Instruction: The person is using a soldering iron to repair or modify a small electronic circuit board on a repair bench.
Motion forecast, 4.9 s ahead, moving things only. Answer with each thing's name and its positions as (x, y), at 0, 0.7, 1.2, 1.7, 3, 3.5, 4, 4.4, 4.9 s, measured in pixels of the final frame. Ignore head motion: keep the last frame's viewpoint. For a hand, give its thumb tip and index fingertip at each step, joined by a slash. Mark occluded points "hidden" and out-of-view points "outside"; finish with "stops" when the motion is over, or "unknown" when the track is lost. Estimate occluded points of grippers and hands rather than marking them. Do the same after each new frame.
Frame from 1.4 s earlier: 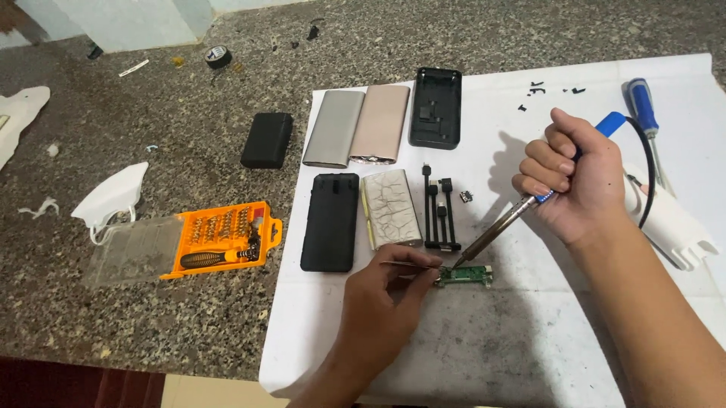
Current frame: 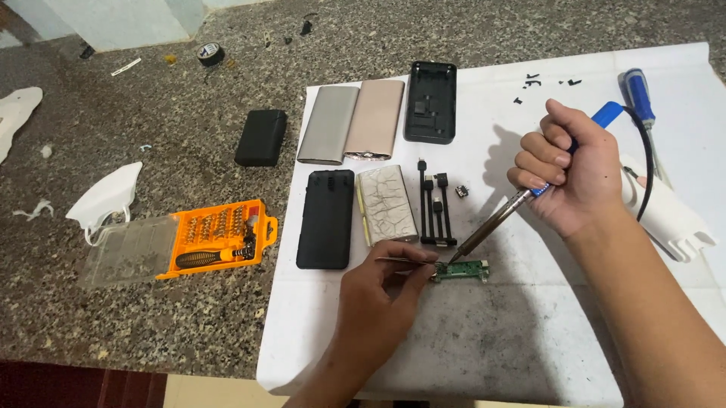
blue-handled soldering iron: (534, 190) (552, 185) (540, 190) (538, 191) (536, 193) (540, 191) (555, 188) stops
right hand: (548, 106)/(569, 145) (576, 96)/(593, 136) (557, 105)/(576, 143) (555, 104)/(573, 143) (556, 105)/(571, 143) (559, 103)/(574, 142) (578, 97)/(592, 136) stops

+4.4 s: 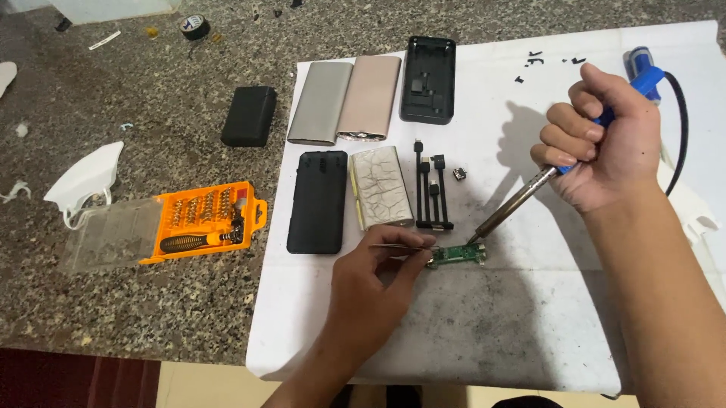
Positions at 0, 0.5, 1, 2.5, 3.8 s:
blue-handled soldering iron: (556, 169) (555, 169) (562, 166) (571, 166) (545, 173)
left hand: (427, 258)/(419, 247) (430, 257)/(425, 248) (428, 259)/(427, 251) (427, 259)/(426, 249) (436, 263)/(433, 253)
right hand: (584, 70)/(597, 115) (582, 72)/(597, 115) (592, 68)/(605, 111) (595, 74)/(611, 112) (567, 85)/(582, 121)

